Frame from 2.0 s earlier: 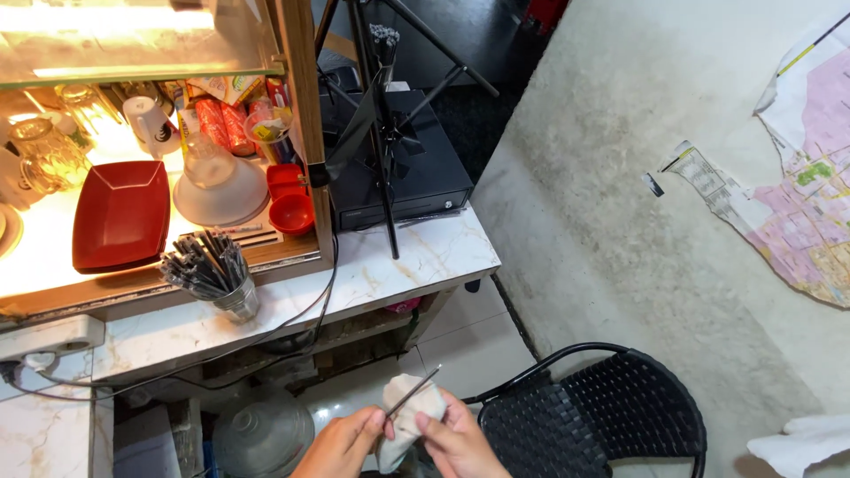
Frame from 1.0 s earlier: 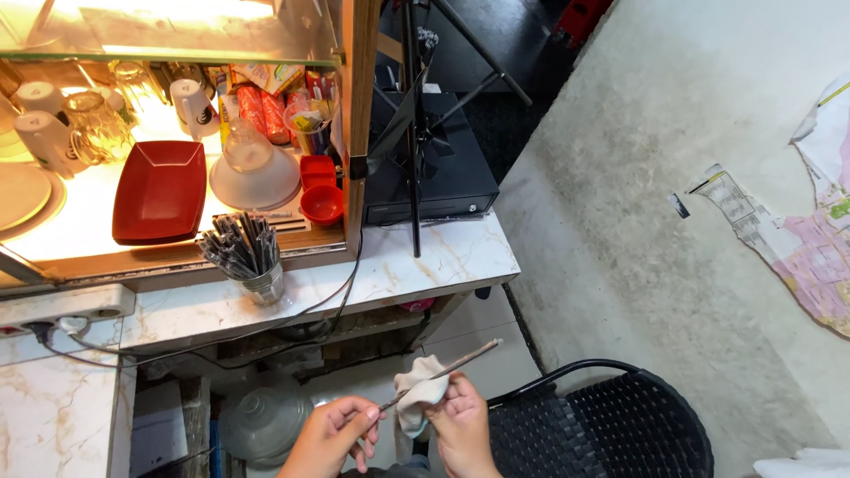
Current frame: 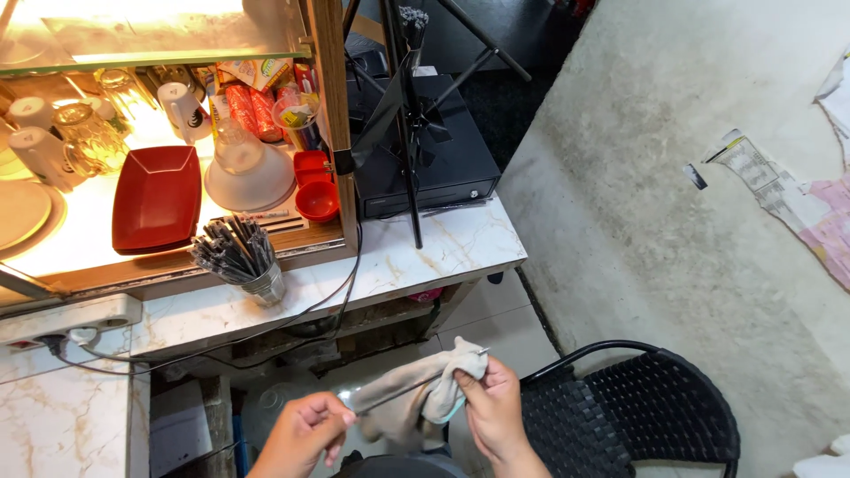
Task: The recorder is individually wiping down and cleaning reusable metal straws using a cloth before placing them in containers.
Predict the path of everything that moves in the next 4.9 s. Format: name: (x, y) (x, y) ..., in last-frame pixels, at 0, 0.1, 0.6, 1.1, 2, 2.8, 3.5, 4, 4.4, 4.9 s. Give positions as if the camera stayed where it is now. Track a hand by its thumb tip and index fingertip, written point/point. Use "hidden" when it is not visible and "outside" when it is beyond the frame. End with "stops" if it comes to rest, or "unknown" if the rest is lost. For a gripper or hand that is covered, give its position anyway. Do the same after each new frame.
white and teal cloth: (428, 385) (444, 376) (462, 346) (464, 366) (505, 314) (555, 310) (547, 302) (530, 273) (493, 195) (484, 199)
single dark straw: (414, 384) (397, 385) (186, 300) (226, 233) hidden hidden hidden hidden hidden hidden
small bunch of dark straws: hidden hidden (456, 197) (456, 197) (456, 197) (456, 197) (461, 208) stops
left hand: (348, 416)/(345, 424) (335, 414)/(331, 424) (96, 373)/(84, 366) (185, 266)/(197, 253) (272, 237)/(272, 221) (448, 213)/(446, 203) (458, 221)/(453, 207) (457, 226)/(449, 211) (452, 229)/(450, 218) (452, 229)/(450, 218)
right hand: (456, 372)/(454, 352) (461, 363)/(458, 345) (485, 331)/(480, 318) (507, 338)/(502, 327) (526, 302)/(521, 291) (572, 309)/(565, 301) (571, 300)/(564, 291) (513, 204)/(503, 196) (482, 197)/(484, 188) (475, 200)/(481, 193)

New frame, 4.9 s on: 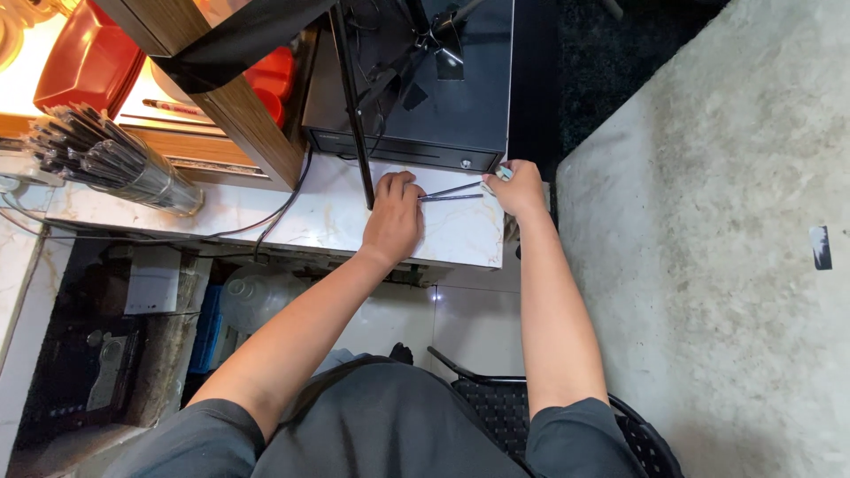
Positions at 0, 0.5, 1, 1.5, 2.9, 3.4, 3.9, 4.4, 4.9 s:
white and teal cloth: (499, 179) (500, 187) (518, 259) (464, 360) (241, 348) (321, 296) (283, 303) (206, 339) (155, 363)
small bunch of dark straws: (438, 194) (441, 196) (453, 215) (437, 213) (228, 353) (268, 315) (244, 322) (166, 310) (201, 308)
left hand: (418, 208)/(420, 194) (419, 208)/(420, 194) (424, 212)/(430, 200) (431, 238)/(442, 236) (186, 420)/(207, 418) (177, 411)/(205, 407) (172, 400)/(203, 393) (149, 378)/(188, 364) (180, 378)/(193, 387)
right hand: (485, 177)/(500, 170) (491, 182)/(504, 181) (514, 233)/(521, 216) (483, 337)/(478, 320) (219, 361)/(223, 361) (295, 306)/(295, 305) (257, 318)/(263, 315) (207, 324)/(217, 301) (161, 387)/(154, 382)

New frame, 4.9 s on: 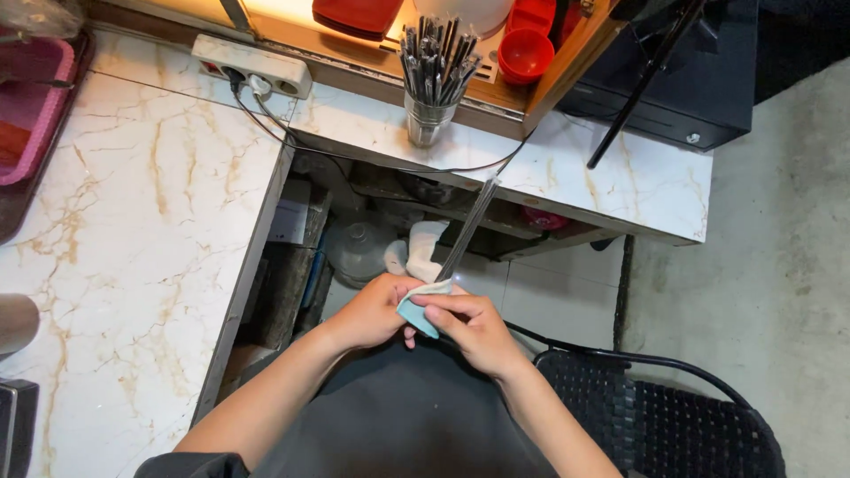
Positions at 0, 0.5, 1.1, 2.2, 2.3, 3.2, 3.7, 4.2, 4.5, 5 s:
white and teal cloth: (422, 285) (433, 275) (542, 227) (405, 306) (403, 308) (444, 329) (454, 327) (445, 317) (444, 314) (591, 266)
small bunch of dark straws: (461, 246) (478, 254) (432, 262) (402, 250) (395, 246) outside hidden hidden hidden hidden
left hand: (430, 304)/(436, 315) (430, 308)/(437, 325) (403, 315)/(416, 326) (411, 255)/(418, 265) (401, 246)/(410, 259) outside (481, 22)/outside (516, 69)/(484, 24) (504, 65)/(471, 39) (494, 72)/(480, 58)
right hand: (435, 308)/(413, 302) (461, 277)/(450, 264) (608, 231)/(591, 219) (410, 316)/(395, 309) (409, 319)/(395, 314) (452, 341)/(441, 339) (462, 340)/(450, 338) (451, 332)/(442, 331) (451, 327)/(441, 326) (666, 262)/(660, 244)

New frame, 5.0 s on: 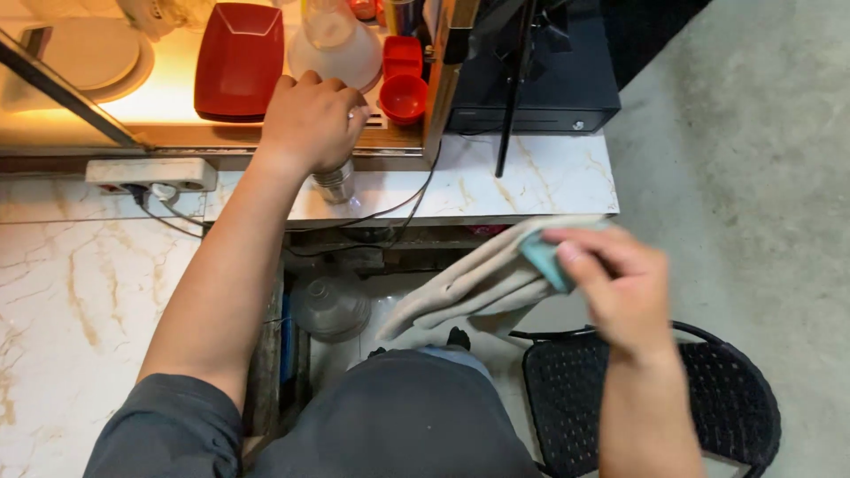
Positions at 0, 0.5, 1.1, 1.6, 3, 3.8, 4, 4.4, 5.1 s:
white and teal cloth: (498, 276) (616, 113) (543, 167) stops
glass cup of straws: (333, 175) (333, 175) (333, 175) (316, 154) outside outside outside outside outside
left hand: (366, 114)/(351, 104) (346, 101)/(341, 107) (319, 102)/(274, 44) (356, 182)/(314, 142) (631, 107)/(621, 98) (600, 108)/(599, 114) (603, 117)/(599, 112) (613, 109)/(608, 97) (660, 147)/(674, 128)
right hand: (563, 250)/(554, 234) (738, 25)/(739, 5) (525, 228)/(539, 215) (416, 316)/(414, 305) (633, 4)/outside (564, 11)/outside (565, 6)/outside (572, 0)/outside (591, 154)/(546, 145)

